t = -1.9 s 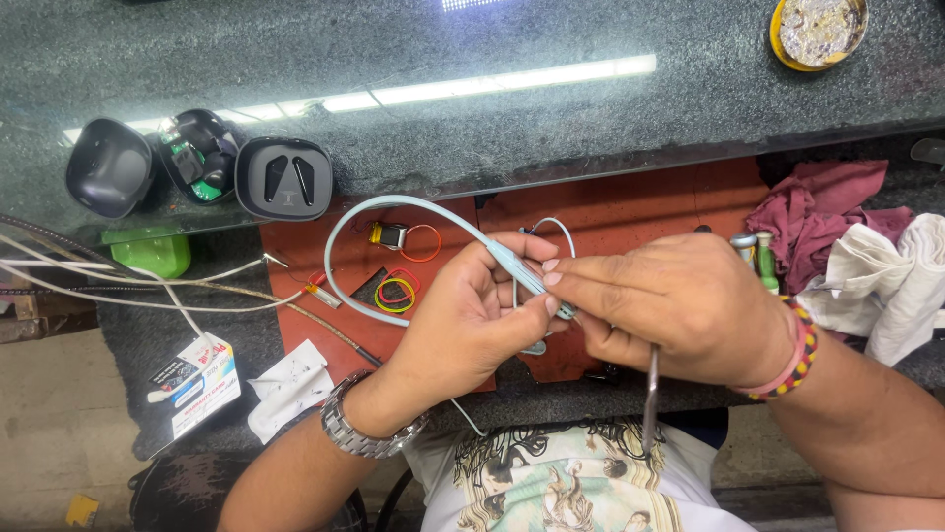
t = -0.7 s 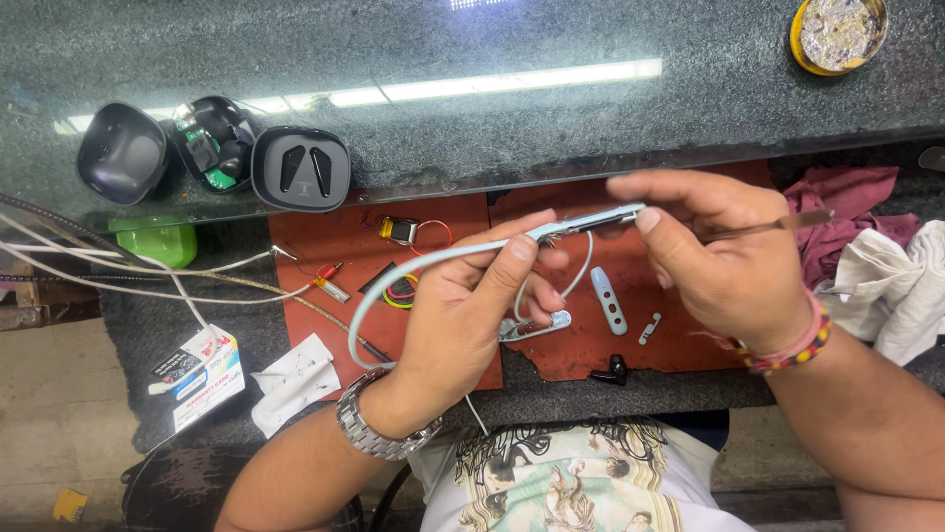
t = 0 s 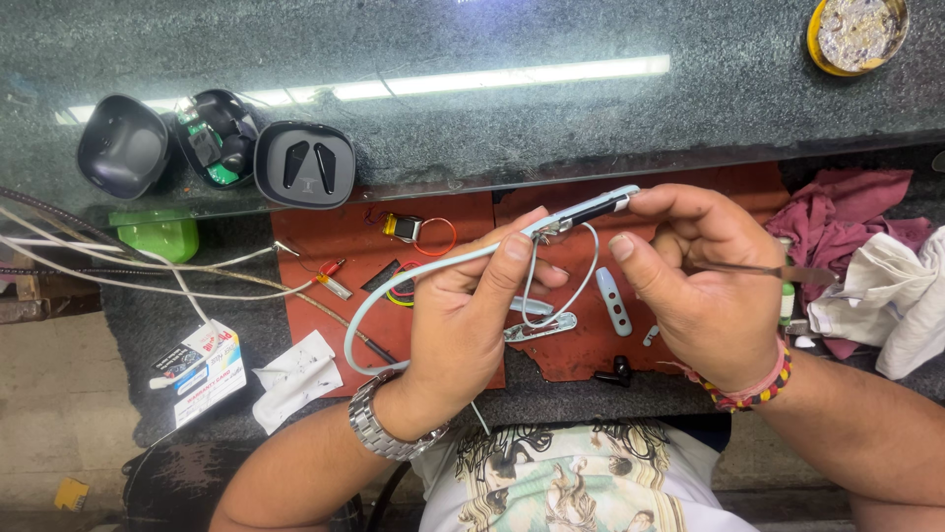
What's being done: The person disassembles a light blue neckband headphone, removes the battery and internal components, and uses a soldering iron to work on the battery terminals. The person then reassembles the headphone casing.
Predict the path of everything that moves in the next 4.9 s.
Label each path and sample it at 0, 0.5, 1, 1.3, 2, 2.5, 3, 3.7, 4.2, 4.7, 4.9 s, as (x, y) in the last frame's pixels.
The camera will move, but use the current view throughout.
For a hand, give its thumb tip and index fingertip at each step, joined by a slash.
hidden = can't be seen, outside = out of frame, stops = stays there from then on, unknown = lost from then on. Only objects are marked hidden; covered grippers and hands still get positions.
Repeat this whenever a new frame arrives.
light blue neckband headphone: (421, 269) (422, 270) (411, 253) (410, 254) (407, 252) (407, 252) (414, 260) stops
metal pry tool: (746, 269) (770, 274) (753, 282) (752, 282) (737, 226) (726, 230) (681, 326) (651, 321) (665, 318) hidden hidden
black cylindrical battery: (591, 213) (597, 221) (577, 226) (581, 228) (578, 236) (584, 243) (589, 240) (589, 262) (592, 257) (611, 228) (613, 223)
left hand: (514, 245)/(544, 214) (515, 256)/(548, 226) (491, 236)/(536, 223) (495, 240)/(538, 225) (498, 241)/(540, 226) (498, 244)/(541, 228) (514, 248)/(545, 225) (523, 258)/(548, 229) (504, 252)/(534, 222) (512, 248)/(543, 212) (517, 247)/(544, 209)
right hand: (623, 243)/(634, 205) (663, 230)/(650, 233) (678, 251)/(717, 257) (661, 247)/(703, 246) (662, 229)/(694, 223) (662, 259)/(687, 239) (601, 268)/(627, 234) (626, 256)/(622, 265) (605, 271)/(630, 253) (628, 240)/(642, 206) (638, 235)/(648, 205)

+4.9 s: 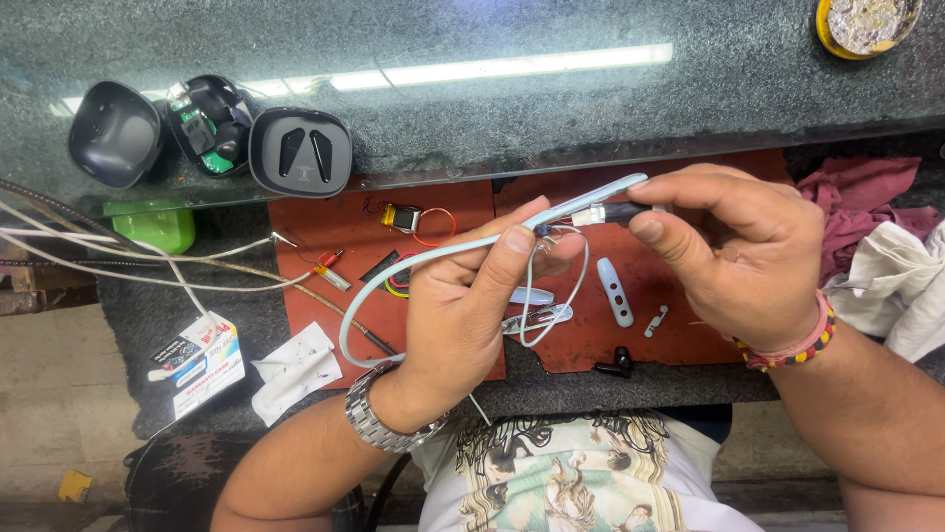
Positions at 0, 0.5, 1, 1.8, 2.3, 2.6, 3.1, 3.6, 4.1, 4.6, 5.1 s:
light blue neckband headphone: (413, 259) (414, 256) (409, 256) (410, 234) (422, 202) (430, 192) (437, 195) (437, 189) (425, 193) (409, 217) (398, 195)
metal pry tool: hidden hidden hidden hidden (743, 240) (756, 224) (778, 196) (777, 200) (731, 224) (696, 261) (662, 298)
black cylindrical battery: (614, 213) (602, 221) (610, 222) (609, 214) (613, 205) (633, 184) (651, 162) (648, 162) (602, 206) (580, 233) (568, 245)
left hand: (517, 238)/(544, 199) (511, 234)/(538, 195) (504, 233)/(537, 203) (502, 221)/(532, 199) (511, 223)/(543, 216) (543, 255)/(556, 217) (515, 241)/(546, 203) (514, 235)/(533, 207) (543, 253)/(536, 225) (540, 249)/(522, 232) (532, 251)/(526, 231)
right hand: (640, 225)/(650, 195) (635, 236)/(642, 220) (647, 229)/(656, 207) (646, 223)/(644, 199) (657, 214)/(659, 193) (675, 182)/(676, 166) (695, 158)/(692, 147) (682, 174)/(695, 148) (642, 215)/(642, 188) (625, 242)/(618, 219) (595, 271)/(609, 252)

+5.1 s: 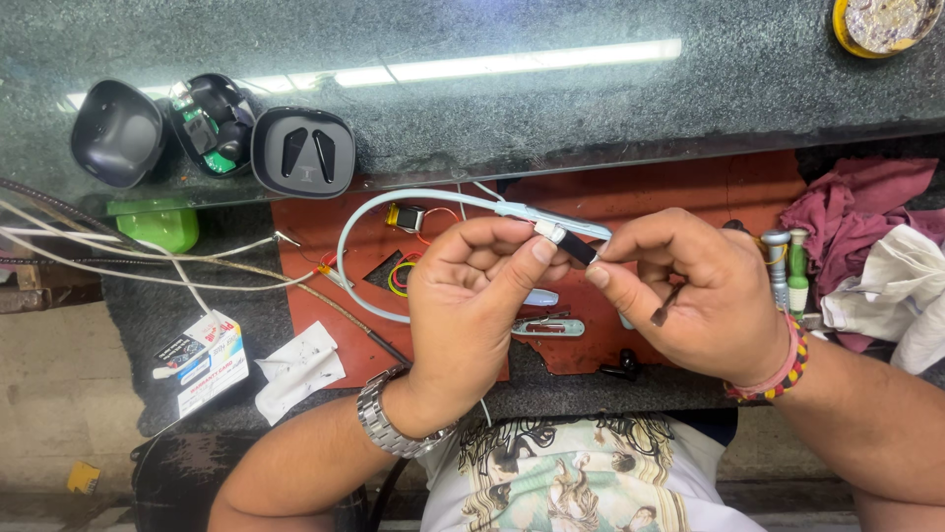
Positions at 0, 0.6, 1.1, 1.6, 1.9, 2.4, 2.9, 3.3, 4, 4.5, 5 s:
light blue neckband headphone: (402, 194) (419, 191) (423, 210) (436, 196) (433, 208) (431, 224) (445, 202) (438, 221) (432, 254) (437, 223) (440, 229)
metal pry tool: (669, 300) (665, 328) (643, 323) (626, 333) (650, 322) (693, 285) (644, 320) (642, 303) (638, 311) (648, 282) (656, 256)
black cylindrical battery: (573, 245) (563, 255) (581, 267) (591, 271) (590, 272) (576, 267) (587, 267) (581, 274) (584, 278) (572, 277) (569, 274)
left hand: (537, 251)/(530, 230) (563, 272)/(559, 241) (577, 284)/(585, 247) (585, 296)/(590, 257) (576, 296)/(588, 262) (562, 278)/(578, 246) (574, 290)/(585, 256) (570, 286)/(583, 258) (570, 275)/(587, 270) (559, 263)/(575, 253) (583, 295)/(552, 245)
right hand: (600, 272)/(615, 252) (607, 276)/(604, 252) (594, 268)/(598, 252) (600, 267)/(609, 265) (610, 271)/(619, 264) (634, 258)/(632, 244) (603, 271)/(610, 259) (603, 266)/(614, 259) (600, 276)/(615, 273) (611, 275)/(605, 251) (609, 262)/(607, 250)

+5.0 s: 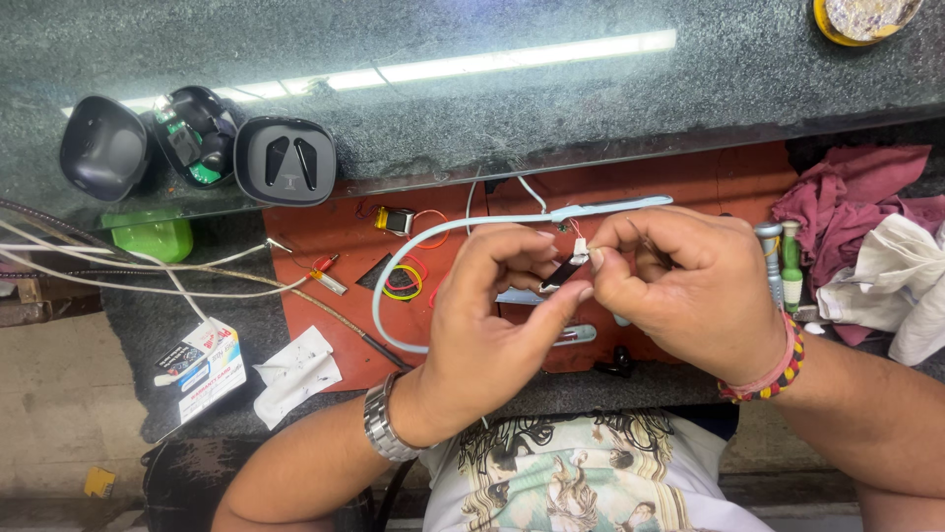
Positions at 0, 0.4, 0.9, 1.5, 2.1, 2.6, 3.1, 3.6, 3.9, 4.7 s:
light blue neckband headphone: (433, 231) (430, 242) (428, 245) (436, 263) (434, 265) (433, 256) (432, 262) (430, 245) (430, 244) (430, 253)
metal pry tool: (650, 251) (649, 265) (643, 265) (640, 238) (624, 238) (629, 263) (634, 259) (656, 270) (648, 263) hidden
black cylindrical battery: (563, 272) (551, 286) (540, 276) (538, 275) (538, 284) (541, 284) (560, 276) (569, 278) (573, 283) (561, 289)
left hand: (577, 292)/(544, 243) (567, 290)/(565, 248) (548, 269)/(564, 264) (554, 277)/(567, 257) (574, 281)/(570, 273) (559, 275)/(566, 270) (552, 263)/(567, 262) (548, 262)/(564, 256) (565, 273)/(570, 255) (557, 276)/(568, 267)
right hand: (603, 258)/(601, 246) (598, 268)/(601, 254) (596, 270)/(599, 259) (589, 267)/(579, 257) (584, 270)/(585, 275) (582, 274)/(591, 266) (589, 265)/(599, 255) (588, 277)/(586, 250) (590, 271)/(594, 254) (586, 276)/(594, 255)

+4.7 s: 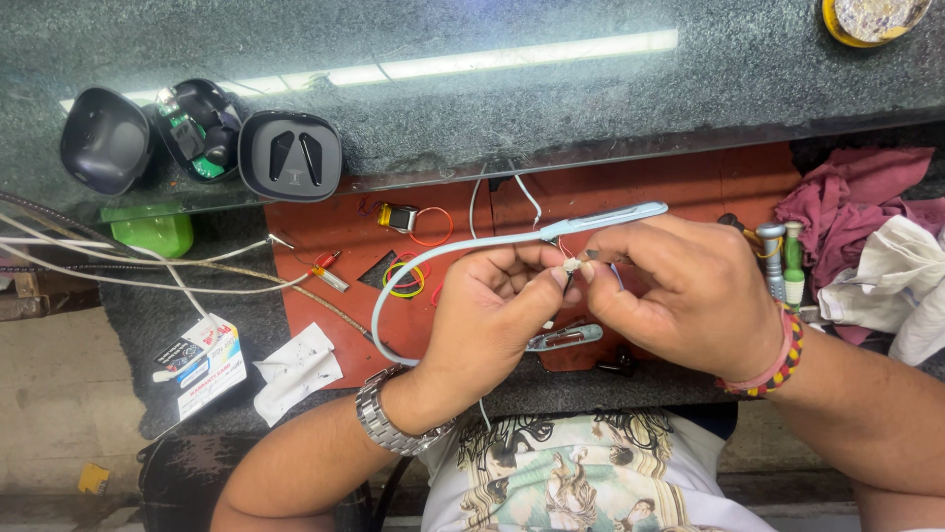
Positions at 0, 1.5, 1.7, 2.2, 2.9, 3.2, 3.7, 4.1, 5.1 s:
light blue neckband headphone: (431, 251) (431, 246) (429, 249) (439, 275) (418, 218) (448, 196) (453, 198) (446, 205) (449, 208)
metal pry tool: hidden hidden hidden hidden hidden (594, 276) (672, 257) (612, 317) (607, 283)
black cylindrical battery: (563, 288) (562, 293) (562, 293) (568, 275) (531, 280) (553, 292) (560, 299) (572, 307) (537, 281)
left hand: (559, 275)/(570, 267) (558, 271)/(563, 265) (560, 270)/(568, 267) (565, 278)/(566, 269) (530, 253)/(544, 255) (536, 253)/(558, 251) (552, 264)/(570, 259) (562, 267)/(579, 265) (569, 291)/(567, 269)
right hand: (587, 275)/(596, 254) (596, 263)/(600, 238) (588, 272)/(593, 251) (592, 271)/(584, 263) (587, 291)/(589, 278) (604, 270)/(586, 259) (688, 283)/(669, 267) (592, 291)/(591, 263) (584, 282)/(601, 264)

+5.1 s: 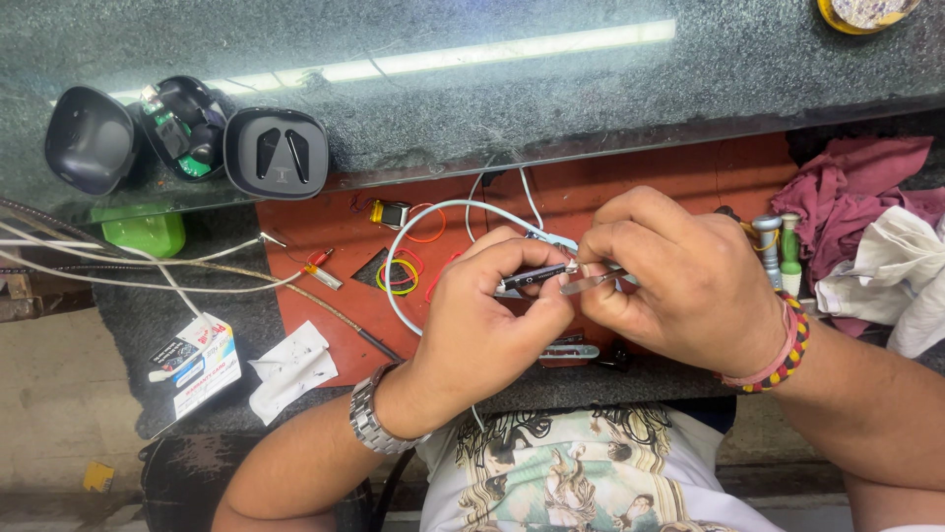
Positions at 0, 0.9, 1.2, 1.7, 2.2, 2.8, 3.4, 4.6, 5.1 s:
light blue neckband headphone: (443, 204) (460, 199) (456, 200) (453, 198) (455, 194) (462, 195) (463, 194) (455, 185) (441, 187)
metal pry tool: (602, 278) (630, 267) (637, 247) (620, 265) (614, 267) (637, 229) (635, 212) (623, 169) (611, 165)
black cylindrical battery: (533, 276) (551, 271) (545, 279) (553, 267) (553, 269) (560, 267) (552, 259) (556, 261) (548, 256)
left hand: (565, 286)/(563, 263) (568, 288)/(567, 253) (558, 286)/(564, 268) (570, 285)/(559, 245) (560, 280)/(568, 252) (535, 282)/(550, 285) (529, 280)/(535, 286) (536, 259)/(526, 261) (137, 222)/(120, 238)
right hand: (580, 277)/(597, 258) (609, 285)/(607, 270) (617, 251)/(623, 235) (598, 281)/(598, 259) (596, 274)/(598, 259) (611, 262)/(599, 253) (603, 252)/(599, 259) (615, 192)/(621, 165) (626, 185)/(625, 149)

